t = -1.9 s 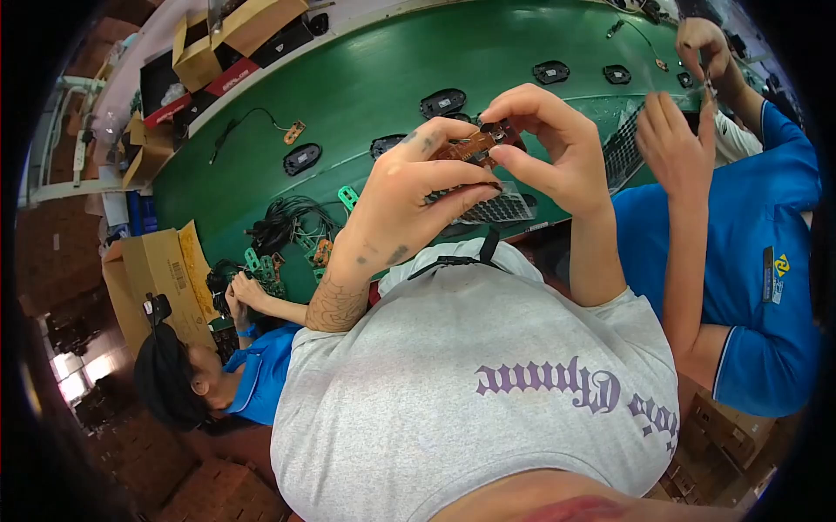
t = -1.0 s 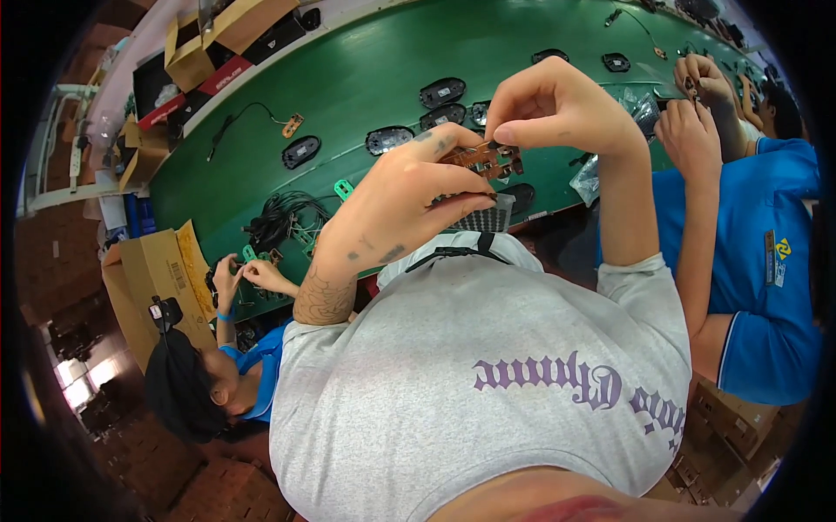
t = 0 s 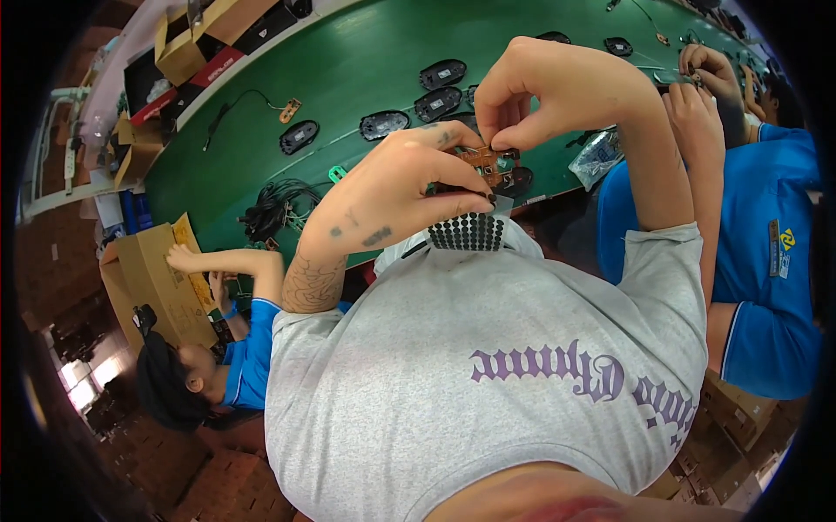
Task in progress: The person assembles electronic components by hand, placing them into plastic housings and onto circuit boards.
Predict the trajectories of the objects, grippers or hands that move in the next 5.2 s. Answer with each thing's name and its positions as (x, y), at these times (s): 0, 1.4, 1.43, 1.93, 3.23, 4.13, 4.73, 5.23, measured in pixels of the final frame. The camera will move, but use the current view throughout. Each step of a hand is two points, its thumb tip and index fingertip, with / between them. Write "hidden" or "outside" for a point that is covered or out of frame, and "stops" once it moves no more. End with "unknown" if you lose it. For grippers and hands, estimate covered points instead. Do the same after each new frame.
brown circuit board with cable: (490, 166) outside outside (454, 10) outside outside stops
clear sheet of black oval stickers: (469, 231) outside outside (472, 47) (555, 15) (387, 175) (341, 208) (338, 220)
left hand: (480, 217)/(484, 199) outside outside (458, 20)/(458, 24) (555, 9)/(552, 10) (347, 146)/(359, 137) (327, 184)/(334, 179) (322, 193)/(331, 190)
right hand: (511, 146)/(508, 145) (582, 122)/(570, 118) (582, 128)/(571, 124) (582, 164)/(572, 160) (539, 119)/(540, 114) (407, 168)/(397, 146) (357, 179)/(338, 166) (348, 187)/(343, 183)

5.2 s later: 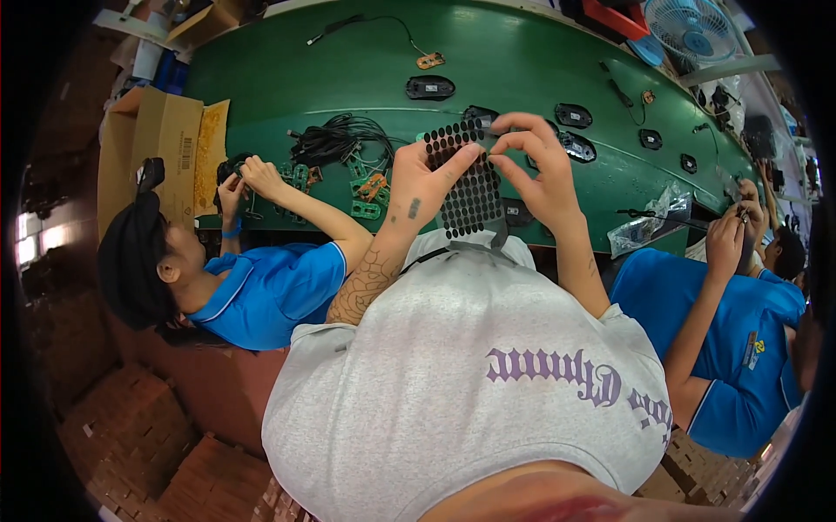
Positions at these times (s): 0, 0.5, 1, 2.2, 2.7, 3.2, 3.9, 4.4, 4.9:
clear sheet of black oval stickers: (469, 183) (476, 170) (480, 125) (484, 155) (481, 167) (483, 169) (473, 143) (468, 108) (474, 141)
small black oval sticker: hidden (494, 162) hidden (457, 168) hidden hidden (450, 145) (450, 140) (442, 150)
small black oval sticker: hidden hidden hidden hidden hidden (501, 145) (510, 140) (454, 165) (442, 177)
left hand: (471, 151)/(472, 153) (481, 145)/(481, 143) (460, 120)/(468, 102) (459, 127)/(476, 119) (477, 133)/(487, 137) (482, 134)/(488, 137) (455, 107)/(479, 107) (434, 102)/(458, 87) (426, 106)/(456, 109)
right hand: (498, 161)/(498, 156) (490, 174)/(494, 170) (494, 181)/(494, 172) (519, 144)/(522, 128) (511, 154)/(506, 141) (511, 155)/(510, 145) (508, 152)/(510, 150) (460, 170)/(456, 164) (513, 137)/(514, 118)

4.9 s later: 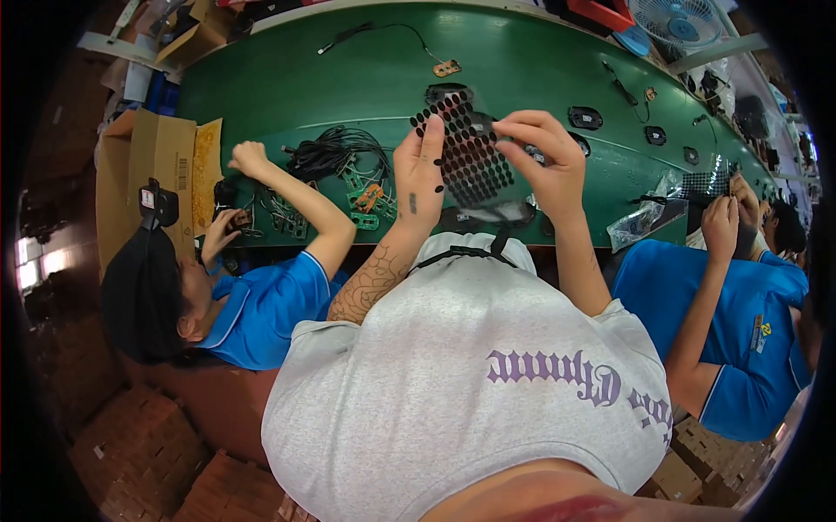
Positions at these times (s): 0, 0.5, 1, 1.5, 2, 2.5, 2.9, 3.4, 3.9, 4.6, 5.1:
clear sheet of black oval stickers: (469, 151) (471, 158) (471, 160) (467, 155) (472, 158) (472, 161) (480, 160) (479, 162) (449, 134) (447, 136) (461, 119)
brown circuit board with cable: (447, 68) (447, 68) (447, 68) (447, 68) (447, 68) (447, 68) (447, 68) (447, 68) (447, 68) (492, 57) (487, 13)
left hand: (419, 120)/(449, 121) (450, 124)/(463, 120) (460, 121)/(467, 100) (446, 118)/(460, 126) (461, 124)/(470, 105) (461, 124)/(472, 105) (471, 127)/(478, 107) (477, 130)/(485, 106) (425, 101)/(422, 81) (418, 126)/(412, 88) (438, 98)/(447, 104)
right hand: (507, 145)/(507, 126) (503, 153)/(494, 132) (501, 158)/(496, 144) (500, 148)/(494, 132) (504, 164)/(502, 149) (502, 166)/(503, 153) (505, 164)/(504, 153) (508, 164)/(511, 157) (506, 93)/(511, 82) (503, 73)/(520, 45) (496, 33)/outside

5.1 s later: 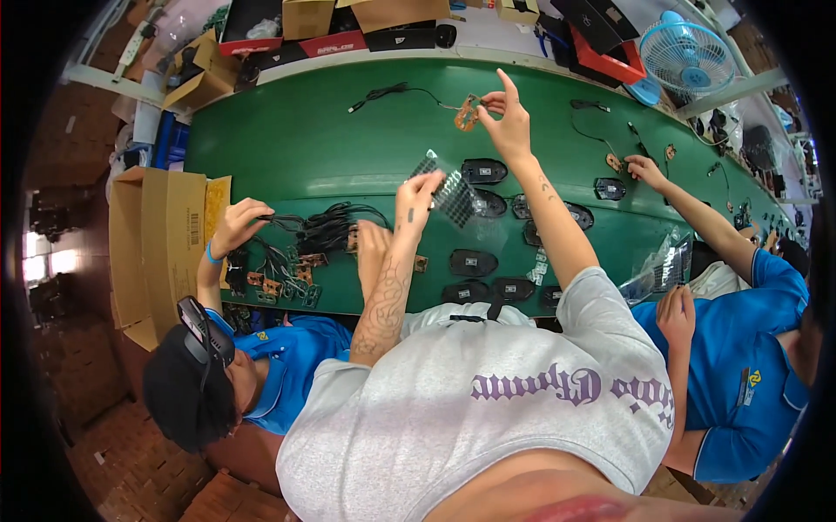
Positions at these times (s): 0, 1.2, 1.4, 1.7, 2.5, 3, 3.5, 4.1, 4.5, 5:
clear sheet of black oval stickers: (453, 196) (472, 196) (475, 196) (473, 196) (481, 207) (485, 216) (478, 213) (480, 209) (482, 208) (498, 188)
brown circuit board with cable: (468, 114) (461, 162) (465, 162) (465, 162) (466, 171) (468, 174) (463, 173) (465, 173) (470, 172) (468, 159)
left hand: (433, 179)/(442, 182) (459, 181)/(466, 179) (461, 181)/(469, 180) (464, 182)/(470, 179) (463, 190)/(473, 187) (461, 193)/(471, 189) (459, 191)/(468, 188) (463, 194)/(471, 189) (462, 190)/(468, 189) (470, 174)/(472, 185)
right hand: (482, 114)/(500, 77) (488, 169)/(513, 168) (490, 168)/(516, 169) (490, 169)/(516, 172) (486, 173)/(492, 167) (488, 178)/(489, 172) (484, 176)/(486, 173) (485, 175)/(485, 169) (486, 168)/(483, 164) (504, 142)/(499, 135)

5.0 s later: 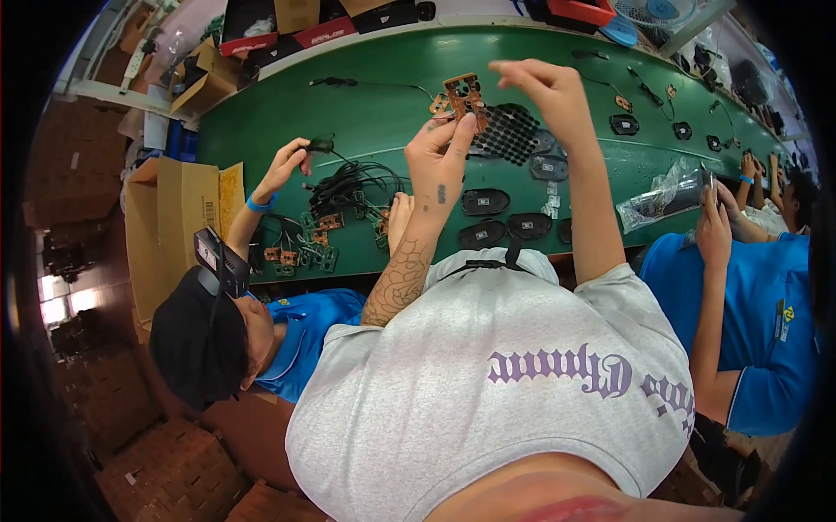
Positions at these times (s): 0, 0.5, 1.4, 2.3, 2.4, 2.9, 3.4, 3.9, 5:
clear sheet of black oval stickers: (507, 133) (500, 110) (491, 102) (475, 201) (475, 200) (482, 198) (489, 203) (495, 207) (496, 204)
brown circuit board with cable: (466, 102) (452, 91) (457, 90) (482, 161) (482, 161) (490, 160) (496, 160) stops
small black oval sticker: (459, 161) (463, 146) (467, 106) (491, 137) (491, 137) hidden hidden hidden hidden
left hand: (472, 120)/(478, 133) (462, 111)/(469, 129) (465, 117)/(468, 120) (466, 164)/(467, 170) (466, 164)/(468, 171) (476, 160)/(478, 168) (479, 157)/(483, 164) (483, 165)/(487, 172) (478, 155)/(485, 165)
right hand: (506, 82)/(500, 76) (471, 151)/(469, 146) (474, 120)/(468, 114) (498, 139)/(506, 139) (498, 138)/(507, 139) (509, 138)/(510, 135) (512, 138)/(515, 133) (532, 134)/(534, 132) (514, 131)/(516, 125)

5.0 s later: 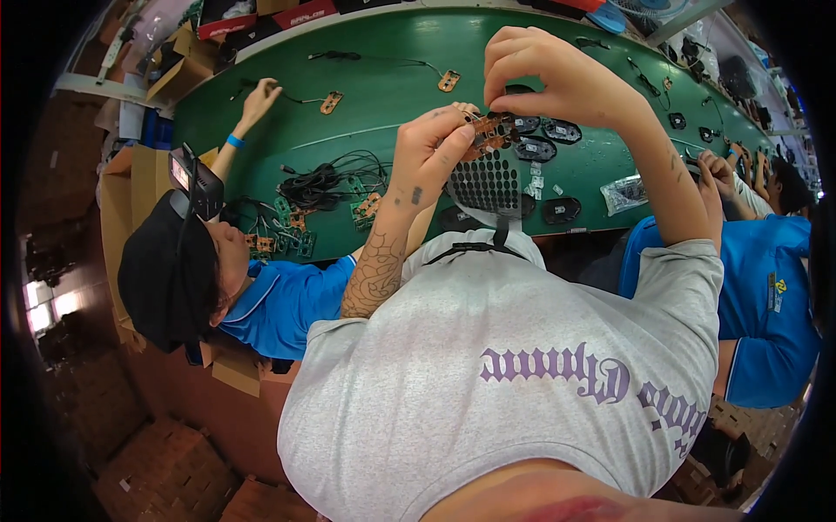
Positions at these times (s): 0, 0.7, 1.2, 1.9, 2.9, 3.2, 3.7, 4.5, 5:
clear sheet of black oval stickers: (486, 183) (483, 184) (484, 188) (488, 184) (491, 170) (470, 169) (439, 153) (450, 147) (465, 129)
brown circuit board with cable: (490, 134) (488, 131) (491, 135) (493, 133) (490, 116) (492, 53) outside (593, 83) (588, 73)
small black oval sticker: hidden hidden hidden hidden hidden (428, 177) (394, 184) (403, 174) (440, 180)
left hand: (467, 130)/(474, 141) (468, 131)/(467, 145) (469, 133)/(470, 145) (474, 136)/(477, 144) (477, 133)/(480, 137) (440, 122)/(454, 138) (402, 129)/(423, 140) (414, 120)/(435, 134) (447, 125)/(467, 132)
right hand: (507, 105)/(510, 98) (507, 100)/(512, 93) (504, 108)/(507, 102) (507, 113)/(503, 110) (509, 122)/(507, 119) (518, 50)/(514, 50) outside (603, 80)/(604, 83) (459, 178)/(455, 165)

